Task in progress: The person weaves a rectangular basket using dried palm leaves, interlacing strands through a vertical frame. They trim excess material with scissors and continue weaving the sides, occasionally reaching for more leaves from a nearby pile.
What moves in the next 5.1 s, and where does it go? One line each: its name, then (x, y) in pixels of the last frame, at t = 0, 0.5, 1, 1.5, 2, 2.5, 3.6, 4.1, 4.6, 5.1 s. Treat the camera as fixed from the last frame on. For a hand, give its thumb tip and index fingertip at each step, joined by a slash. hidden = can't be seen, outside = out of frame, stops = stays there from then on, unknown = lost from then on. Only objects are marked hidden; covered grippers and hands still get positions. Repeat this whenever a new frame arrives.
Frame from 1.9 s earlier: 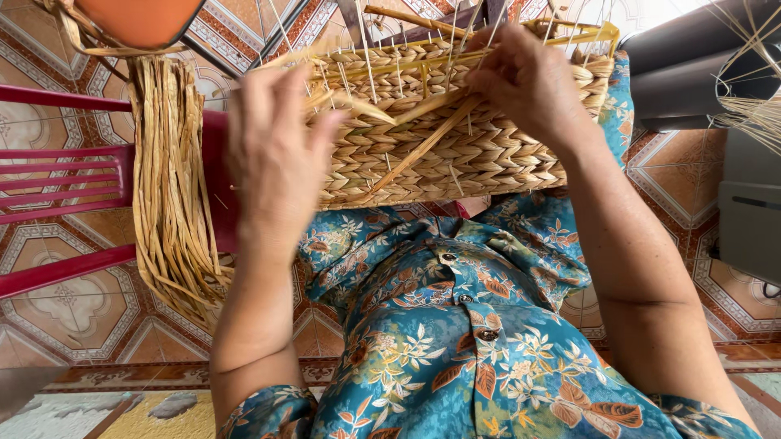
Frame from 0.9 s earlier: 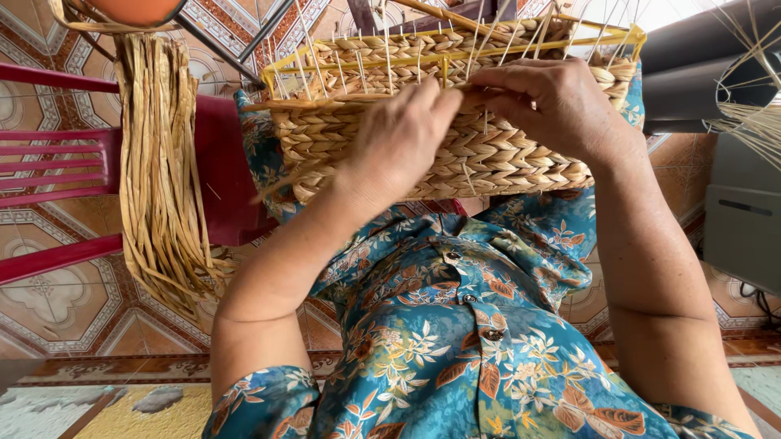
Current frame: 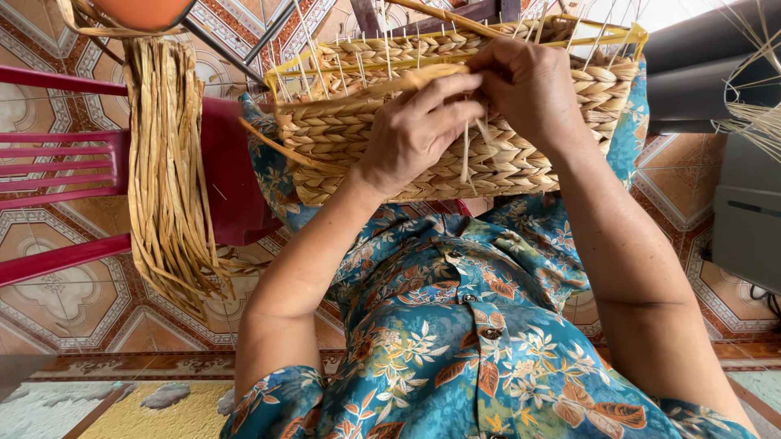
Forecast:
rectangular woven basket: (454, 116) (460, 116) (454, 117) (458, 116) (456, 119) (457, 115) (461, 112) (486, 106) (503, 109) (510, 115)
dried leaf strand: (366, 91) (291, 127) (282, 146) (340, 20) (344, 56) (505, 114) (416, 89) (348, 117) (378, 124) (471, 100)
left hand: (479, 119)/(480, 112) (404, 110)/(393, 116) (432, 122)/(445, 78) (438, 116)/(414, 88) (426, 96)/(424, 88) (431, 70)/(435, 76) (391, 113)/(405, 120) (302, 137)/(288, 113) (347, 164)/(335, 153) (460, 109)/(462, 102)
right hand: (477, 70)/(476, 66) (478, 80)/(478, 67) (500, 42)/(491, 42) (457, 74)/(462, 55) (471, 110)/(454, 77) (462, 104)/(454, 83) (625, 89)/(635, 65) (655, 101)/(657, 79) (668, 109)/(669, 92) (576, 102)/(569, 96)

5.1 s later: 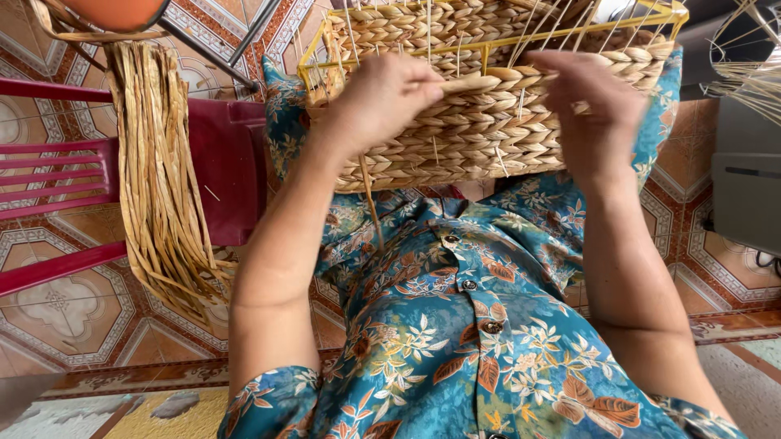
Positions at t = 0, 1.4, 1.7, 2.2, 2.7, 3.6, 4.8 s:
rectangular woven basket: (491, 98) (487, 86) (491, 85) (492, 85) (497, 85) (496, 87) (496, 74)
dried leaf strand: (451, 85) (292, 120) (286, 129) (277, 144) (296, 170) (253, 165) (274, 127)
left hand: (439, 95)/(441, 88) (401, 130)/(370, 87) (409, 104)/(412, 95) (430, 84)/(427, 82) (441, 111)/(437, 74) (377, 112)/(388, 96) (344, 111)/(330, 114)
right hand: (556, 79)/(548, 72) (459, 56)/(465, 42) (455, 70)/(457, 60) (449, 67)/(454, 57) (437, 67)/(435, 68) (422, 74)/(422, 64) (401, 65)/(407, 58)

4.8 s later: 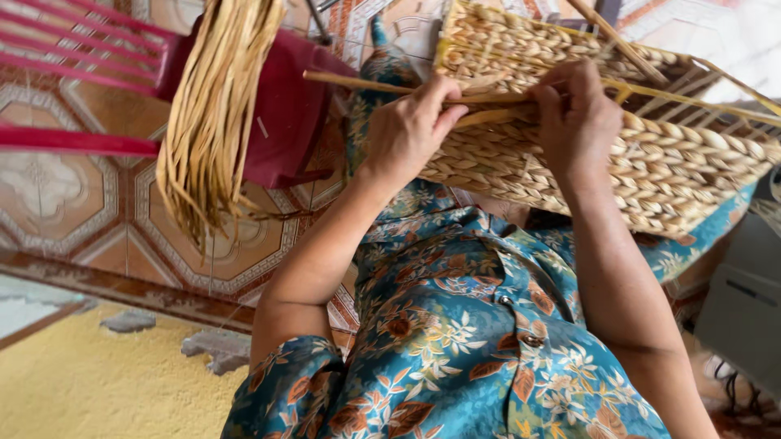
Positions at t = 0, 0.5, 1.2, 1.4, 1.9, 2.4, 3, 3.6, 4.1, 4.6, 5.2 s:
rectangular woven basket: (598, 122) (593, 119) (593, 119) (593, 119) (593, 119) (614, 127) (609, 126) (613, 127) stops
long dried leaf strand: hidden hidden (189, 11) (355, 113) (315, 107) (348, 113) (359, 106) (344, 93) (317, 122) (354, 134) (338, 166)
dried leaf strand: (397, 89) (424, 97) (424, 97) (424, 97) (424, 97) (409, 84) (410, 86) (414, 75) (477, 84) (401, 60) (402, 47)
left hand: (462, 101)/(449, 98) (209, 49)/(213, 45) (193, 22)/(192, 10) (351, 112)/(360, 89) (520, 161)/(529, 134) (514, 96)/(512, 83) (535, 103)/(530, 85) (517, 127)/(534, 85) (503, 57)/(481, 47) (522, 82)/(522, 83) (475, 104)/(485, 65)
right hand: (538, 80)/(550, 75) (637, 157)/(631, 160) (625, 149)/(615, 145) (604, 181)/(597, 145) (537, 159)/(542, 149) (560, 91)/(571, 93) (548, 128)/(562, 128) (559, 69)/(565, 71) (527, 81)/(531, 80) (547, 74)/(550, 73) (542, 72)/(549, 69)

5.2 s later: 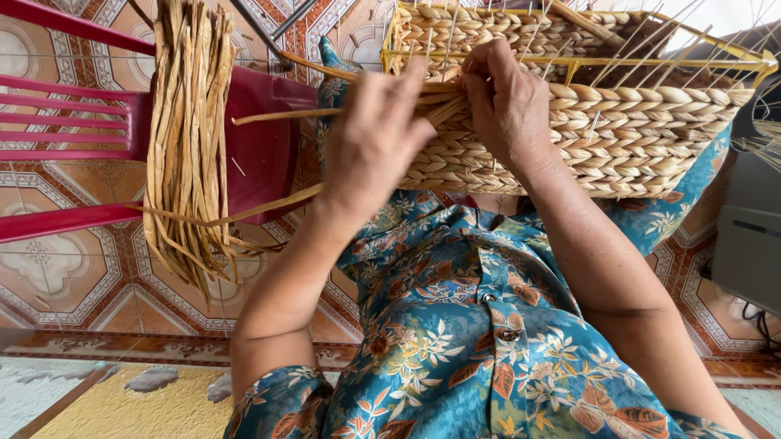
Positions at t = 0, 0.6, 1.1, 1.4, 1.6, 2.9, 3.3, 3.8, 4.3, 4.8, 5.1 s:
long dried leaf strand: (293, 199) (256, 46) (459, 28) (356, 25) (256, 58) (264, 117) (269, 132) (350, 136) (375, 167) (252, 167) (368, 33)
left hand: (415, 111)/(414, 73) (429, 92)/(404, 79) (446, 76)/(442, 79) (429, 94)/(427, 65) (406, 92)/(396, 73) (399, 90)/(402, 84) (423, 93)/(418, 80) (425, 116)/(428, 103) (374, 96)/(364, 87) (385, 103)/(394, 86) (399, 81)/(378, 82)
right hand: (472, 68)/(477, 65) (444, 87)/(450, 80) (466, 69)/(466, 66) (453, 78)/(443, 75) (447, 93)/(444, 79) (420, 110)/(419, 79) (439, 78)/(446, 70) (431, 79)/(431, 75) (425, 69)/(437, 66) (427, 84)/(425, 70) (414, 74)/(423, 65)

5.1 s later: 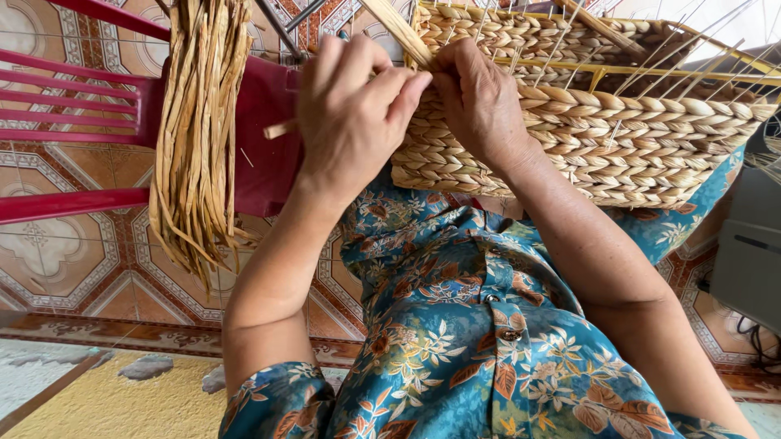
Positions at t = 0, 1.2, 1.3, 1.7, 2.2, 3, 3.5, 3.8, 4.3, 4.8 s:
rectangular woven basket: (581, 107) (567, 110) (568, 108) (565, 108) (574, 112) (577, 110) (576, 112) (575, 113) (569, 112) (561, 112)
long dried leaf strand: (393, 27) (246, 131) (275, 125) (255, 129) (417, 104) (373, 156) (381, 163) (381, 163) (381, 163) (409, 101)
left hand: (424, 77)/(403, 77) (388, 99)/(359, 83) (411, 129)/(375, 87) (393, 80)/(378, 65) (402, 108)/(396, 98) (409, 58)/(418, 60) (395, 68)/(395, 60) (351, 62)/(366, 55) (277, 88)/(262, 67) (401, 115)/(382, 101)
right hand: (438, 70)/(448, 62) (428, 62)/(438, 58) (434, 63)/(443, 53) (407, 89)/(411, 73) (431, 66)/(436, 60) (432, 104)/(422, 66) (607, 208)/(599, 194) (623, 224)/(623, 218) (469, 109)/(477, 102) (430, 66)/(431, 55)

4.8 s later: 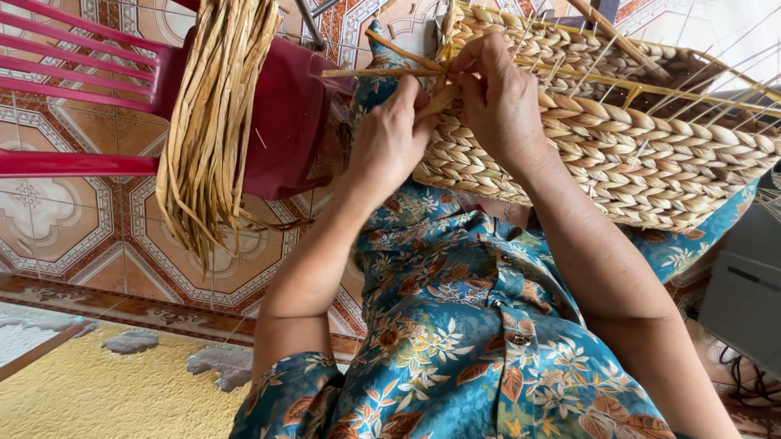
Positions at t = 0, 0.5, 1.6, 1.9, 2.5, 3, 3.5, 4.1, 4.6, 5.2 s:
rectangular woven basket: (598, 124) (611, 121) (653, 176) (638, 184) (645, 174) (611, 167) (616, 162) (581, 148) (623, 165) (587, 154)
long dried leaf strand: (437, 102) (365, 110) (571, 196) (556, 229) (580, 187) (569, 96) (515, 175) (463, 192) (452, 193) hidden
left hand: (428, 116)/(411, 100) (431, 69)/(424, 68) (459, 148)/(459, 102) (485, 191)/(476, 147) (579, 213)/(604, 190) (707, 249)/(716, 225) (679, 238)/(701, 214) (664, 274)/(629, 215) (630, 222)/(618, 214) (657, 202)/(660, 194)
right hand: (465, 69)/(469, 58) (456, 70)/(469, 61) outside (720, 205)/(725, 201) (745, 217)/(771, 207) (702, 199)/(723, 205) (697, 201)/(709, 195) (706, 187)/(728, 196) (692, 230)/(715, 212) (669, 201)/(685, 209)

